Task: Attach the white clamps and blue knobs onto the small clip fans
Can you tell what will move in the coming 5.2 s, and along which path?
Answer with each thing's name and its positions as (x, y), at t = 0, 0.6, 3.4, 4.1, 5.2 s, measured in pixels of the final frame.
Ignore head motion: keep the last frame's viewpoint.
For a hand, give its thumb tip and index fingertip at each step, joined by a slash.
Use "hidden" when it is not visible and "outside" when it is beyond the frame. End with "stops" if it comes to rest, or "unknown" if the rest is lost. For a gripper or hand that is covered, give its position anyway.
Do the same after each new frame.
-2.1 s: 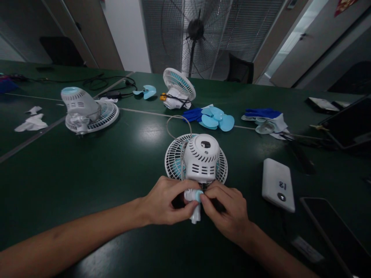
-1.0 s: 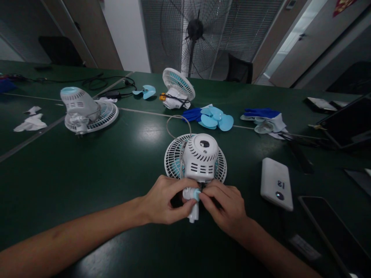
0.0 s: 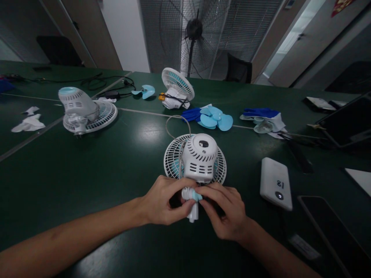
white clip fan with dark hole in its motor cap: (197, 158) (198, 159) (137, 109) stops
light blue knob: (198, 197) (199, 198) (121, 120) (132, 118) (132, 118)
left hand: (191, 205)/(198, 191) (192, 206)/(198, 193) (135, 121)/(131, 117) (76, 124)/(65, 115) (89, 125)/(86, 120)

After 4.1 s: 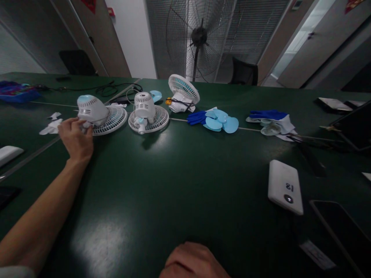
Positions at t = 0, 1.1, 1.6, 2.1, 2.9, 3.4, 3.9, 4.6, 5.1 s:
white clip fan with light blue motor cap: (100, 115) (102, 115) (102, 115) (133, 129) (212, 163) stops
small white screw knob: hidden hidden (139, 137) (139, 137) (139, 137) (179, 192) (200, 195) (239, 200) (235, 202)
left hand: (93, 127)/(84, 119) (104, 128)/(101, 123) (95, 127)/(90, 122) unknown
right hand: outside (183, 250)/(173, 258) (183, 248)/(174, 259) (183, 253)/(172, 261) (217, 212)/(225, 187) (220, 224)/(218, 207) (208, 237)/(205, 220) (235, 201)/(232, 190) (231, 207)/(228, 194)

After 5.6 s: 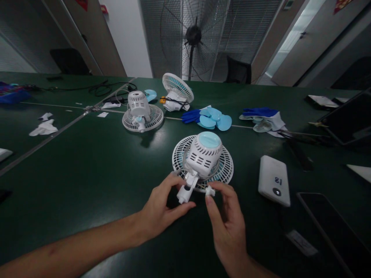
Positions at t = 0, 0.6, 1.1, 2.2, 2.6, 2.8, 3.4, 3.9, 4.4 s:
small white screw knob: (210, 192) (204, 186) (201, 185) (203, 185) stops
left hand: (191, 205)/(187, 187) (191, 211)/(193, 177) (189, 207)/(189, 182) stops
right hand: (210, 199)/(212, 187) (209, 195)/(209, 191) (210, 198)/(206, 184) (210, 199)/(205, 196) (210, 199)/(208, 187) (209, 201)/(206, 189) (210, 201)/(207, 186) (211, 206)/(208, 191) (210, 206)/(206, 195)

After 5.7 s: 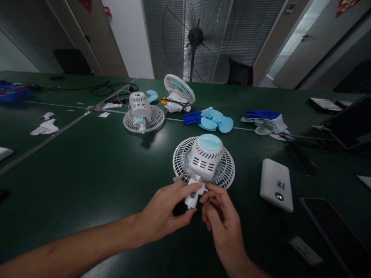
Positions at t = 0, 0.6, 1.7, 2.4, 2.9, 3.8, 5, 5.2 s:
left hand: (191, 210)/(198, 183) (191, 211)/(203, 190) (189, 212)/(204, 189) (186, 213)/(201, 188) stops
right hand: (208, 201)/(205, 189) (208, 198)/(208, 192) (203, 199)/(203, 192) (201, 198)/(201, 195) (202, 195)/(203, 206) (200, 200)/(201, 191) (203, 202)/(203, 191) (205, 200)/(200, 190)

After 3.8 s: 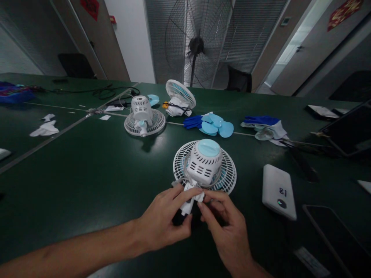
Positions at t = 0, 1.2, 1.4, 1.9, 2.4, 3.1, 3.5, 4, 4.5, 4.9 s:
right hand: (202, 206)/(203, 197) (205, 208)/(204, 196) (207, 206)/(202, 196) (204, 195)/(206, 213) (203, 201)/(202, 203) (206, 192)/(198, 209) (205, 196)/(200, 206) (203, 200)/(200, 203) (201, 200)/(200, 212) (201, 201)/(201, 206)

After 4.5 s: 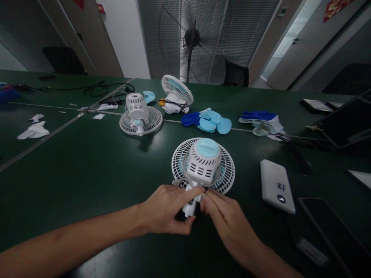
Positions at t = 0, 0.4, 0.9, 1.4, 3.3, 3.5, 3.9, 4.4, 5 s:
white clip fan with light blue motor cap: (203, 163) (204, 163) (204, 164) (204, 165) (82, 141) (83, 130) (87, 117) stops
white plastic clamp bracket: (191, 203) (190, 203) (191, 205) (190, 206) (52, 163) (66, 145) (67, 140) (69, 134) (69, 134)
left hand: (189, 217)/(203, 190) (189, 218)/(203, 191) (189, 219)/(203, 192) (190, 220)/(203, 194) (70, 158)/(59, 147) (79, 145)/(65, 138) (93, 130)/(78, 118) (141, 125)/(139, 116) (144, 125)/(140, 118)
right hand: (203, 200)/(201, 212) (202, 202)/(202, 205) (203, 203)/(201, 210) (206, 204)/(204, 199) (192, 226)/(196, 239) (192, 227)/(195, 238) stops

